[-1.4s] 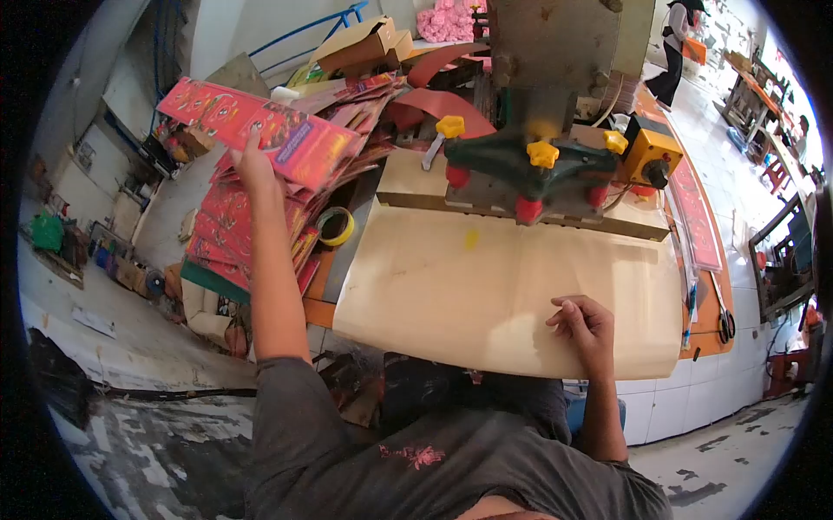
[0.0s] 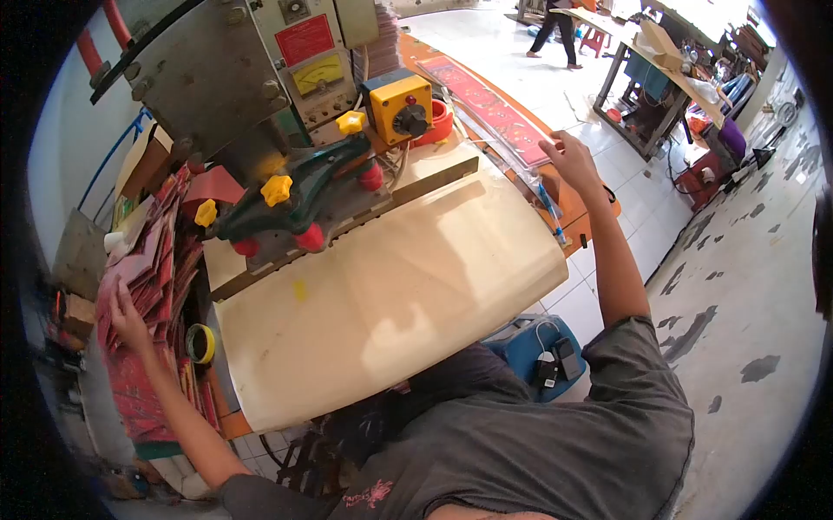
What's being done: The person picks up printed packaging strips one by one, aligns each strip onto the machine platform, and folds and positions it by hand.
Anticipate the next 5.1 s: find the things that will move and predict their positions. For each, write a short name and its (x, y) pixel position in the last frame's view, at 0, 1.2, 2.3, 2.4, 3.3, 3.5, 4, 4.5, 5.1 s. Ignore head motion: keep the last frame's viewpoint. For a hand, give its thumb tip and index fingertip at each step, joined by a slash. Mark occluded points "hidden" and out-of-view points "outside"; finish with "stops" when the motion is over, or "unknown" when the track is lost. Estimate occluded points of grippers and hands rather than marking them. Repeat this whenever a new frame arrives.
red printed packaging strip: (492, 109) (501, 105) (555, 97) (563, 95) (555, 139) (528, 189) (497, 236) (423, 303) (343, 338)
left hand: (119, 286)/(116, 275) (370, 418)/(369, 407) (312, 409)/(307, 404) (309, 414)/(299, 410) (318, 388)/(311, 384) (320, 386)/(312, 383) (324, 418)/(312, 416) (338, 408)/(316, 399) (232, 458)/(247, 414)
right hand: (541, 142)/(552, 141) (567, 125)/(567, 134) (634, 149)/(627, 143) (645, 161)/(639, 154) (675, 227)/(665, 217) (670, 232)/(661, 224) (654, 220)/(644, 216) (616, 202)/(601, 199) (487, 215)/(465, 215)

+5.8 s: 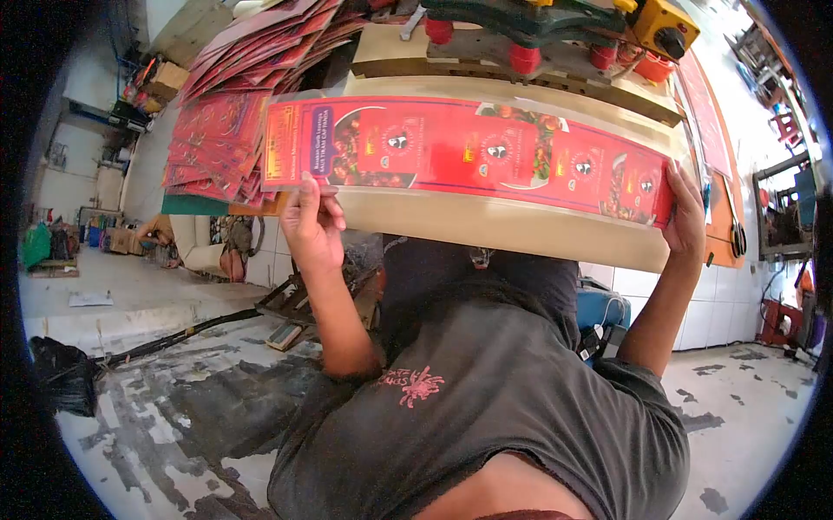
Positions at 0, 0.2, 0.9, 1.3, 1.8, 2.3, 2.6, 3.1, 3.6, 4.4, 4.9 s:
red printed packaging strip: (482, 153) (480, 147) (487, 146) (491, 150) (515, 152) (517, 145) (518, 145) (519, 159) (532, 128) (534, 115) (504, 112)
left hand: (303, 179)/(326, 191) (303, 177)/(328, 186) (289, 169)/(300, 184) (291, 171)/(303, 176) (282, 172)/(291, 168) (282, 168)/(293, 167) (285, 170)/(292, 171) (305, 159)/(314, 161) (350, 115)/(346, 103) (364, 102)/(358, 100) (360, 103)/(356, 101)
right hand: (672, 167)/(657, 155) (673, 167)/(657, 156) (686, 175)/(673, 163) (686, 174)/(672, 160) (686, 171)/(669, 155) (670, 188)/(657, 179) (673, 190)/(661, 176) (667, 182)/(658, 198) (657, 150)/(661, 145) (658, 143)/(656, 138) (654, 139)/(657, 138)

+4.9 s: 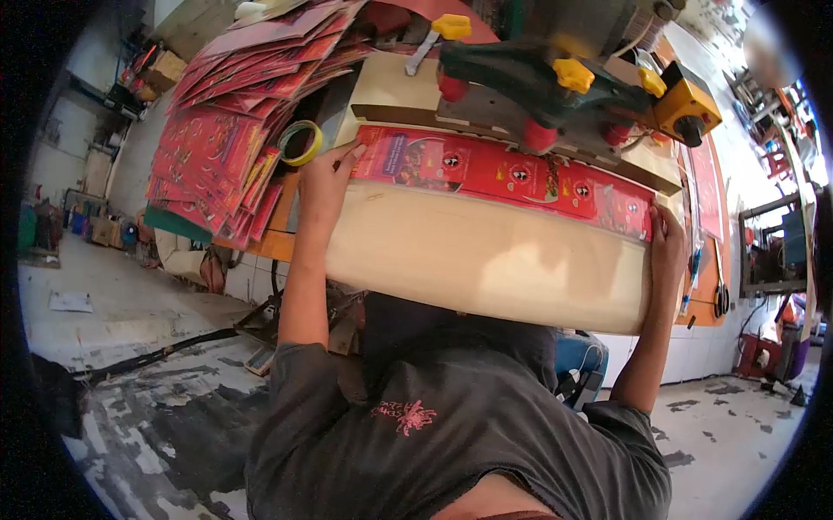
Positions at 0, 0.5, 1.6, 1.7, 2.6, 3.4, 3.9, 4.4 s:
red printed packaging strip: (510, 175) (508, 175) (543, 184) (545, 185) (531, 180) (544, 182) stops
left hand: (360, 148)/(354, 142) (360, 149)/(355, 144) (368, 146)/(358, 140) (369, 146)/(360, 140) (353, 166)/(353, 155) (353, 161)/(354, 152) (347, 161)/(350, 151) (347, 161)/(349, 150)
right hand: (655, 210)/(657, 206) (658, 210)/(658, 204) (657, 214)/(656, 209) (659, 213)/(658, 208) (657, 237)/(658, 225) (663, 239)/(665, 230) stops

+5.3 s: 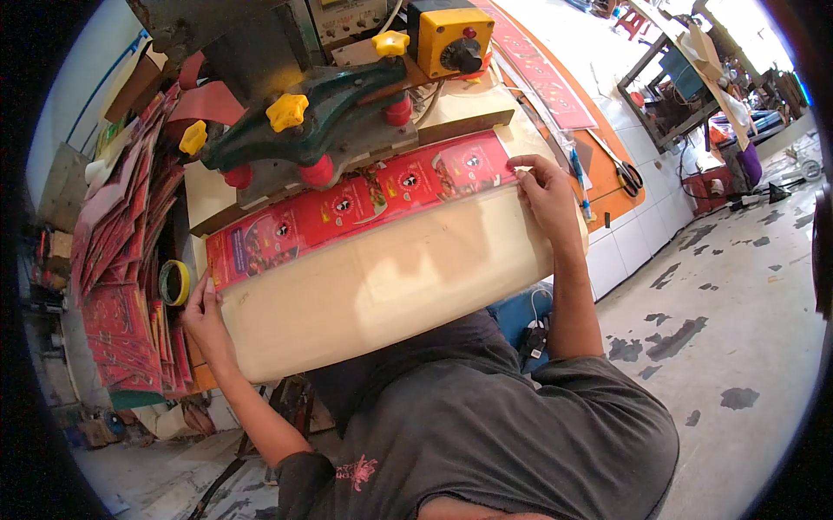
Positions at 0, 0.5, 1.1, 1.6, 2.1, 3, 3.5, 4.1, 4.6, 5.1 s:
red printed packaging strip: (361, 200) (358, 198) (332, 214) (327, 213) (357, 198) (333, 213) (332, 213) (348, 207) (348, 204) (354, 202)
right hand: (521, 176)/(513, 167) (522, 174)/(509, 160) (515, 162)/(513, 142) (503, 156)/(499, 145) (505, 158)/(502, 150) (503, 156)/(502, 147) (512, 167)/(507, 155) stops

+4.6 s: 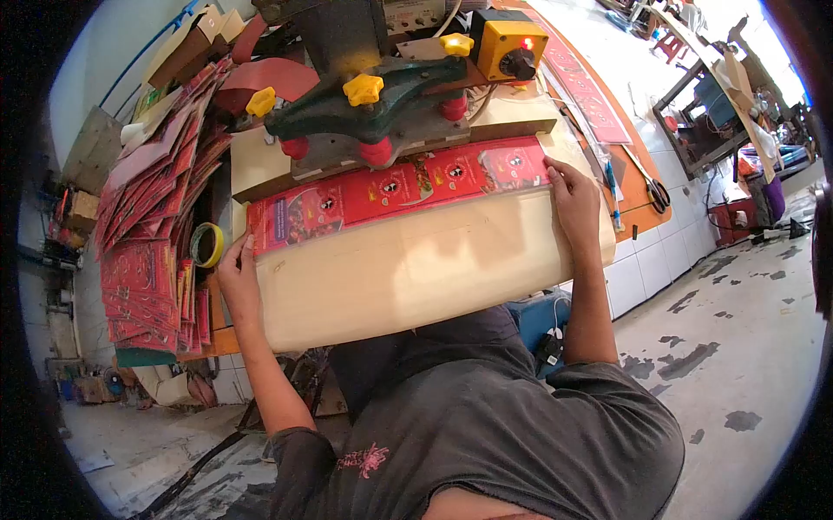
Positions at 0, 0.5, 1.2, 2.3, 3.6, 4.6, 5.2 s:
red printed packaging strip: (398, 186) (404, 185) (400, 185) (395, 186) (391, 195) (372, 311) (378, 356)
left hand: (248, 237)/(246, 233) (250, 238)/(248, 234) (248, 237)/(246, 232) (250, 223)/(246, 218) (243, 228)/(241, 225) (287, 288)/(273, 266) (421, 240)/(425, 221)
right hand: (554, 171)/(551, 162) (554, 169)/(550, 161) (554, 171)/(552, 159) (540, 148)/(537, 141) (550, 154)/(557, 134) (509, 220)/(492, 224) (459, 271)/(457, 278)

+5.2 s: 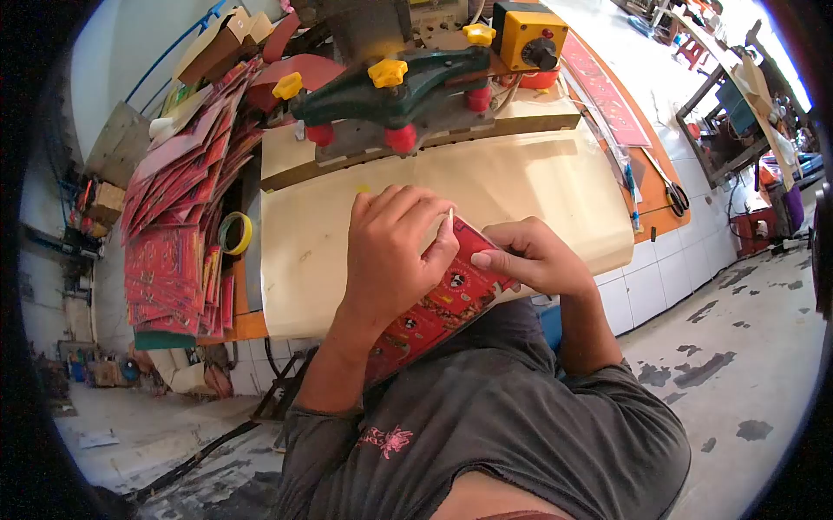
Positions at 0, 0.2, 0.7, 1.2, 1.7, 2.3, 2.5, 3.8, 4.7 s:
red printed packaging strip: (397, 338) (393, 338) (407, 323) (420, 316) (550, 261) (602, 252) (564, 256) (215, 281) (422, 214)
left hand: (444, 227)/(448, 209) (439, 231)/(445, 213) (425, 231)/(428, 219) (302, 240)/(295, 231) (150, 340)/(149, 341) (162, 353)/(159, 344) (183, 345)/(177, 335) (190, 295)/(182, 266) (221, 283)/(216, 269)
right hand: (479, 258)/(477, 267) (476, 258)/(472, 266) (465, 261)/(459, 261) (514, 260)/(518, 271) (707, 177)/(693, 164) (717, 195)/(706, 185) (700, 182)/(686, 174) (526, 268)/(481, 238) (619, 170)/(602, 157)

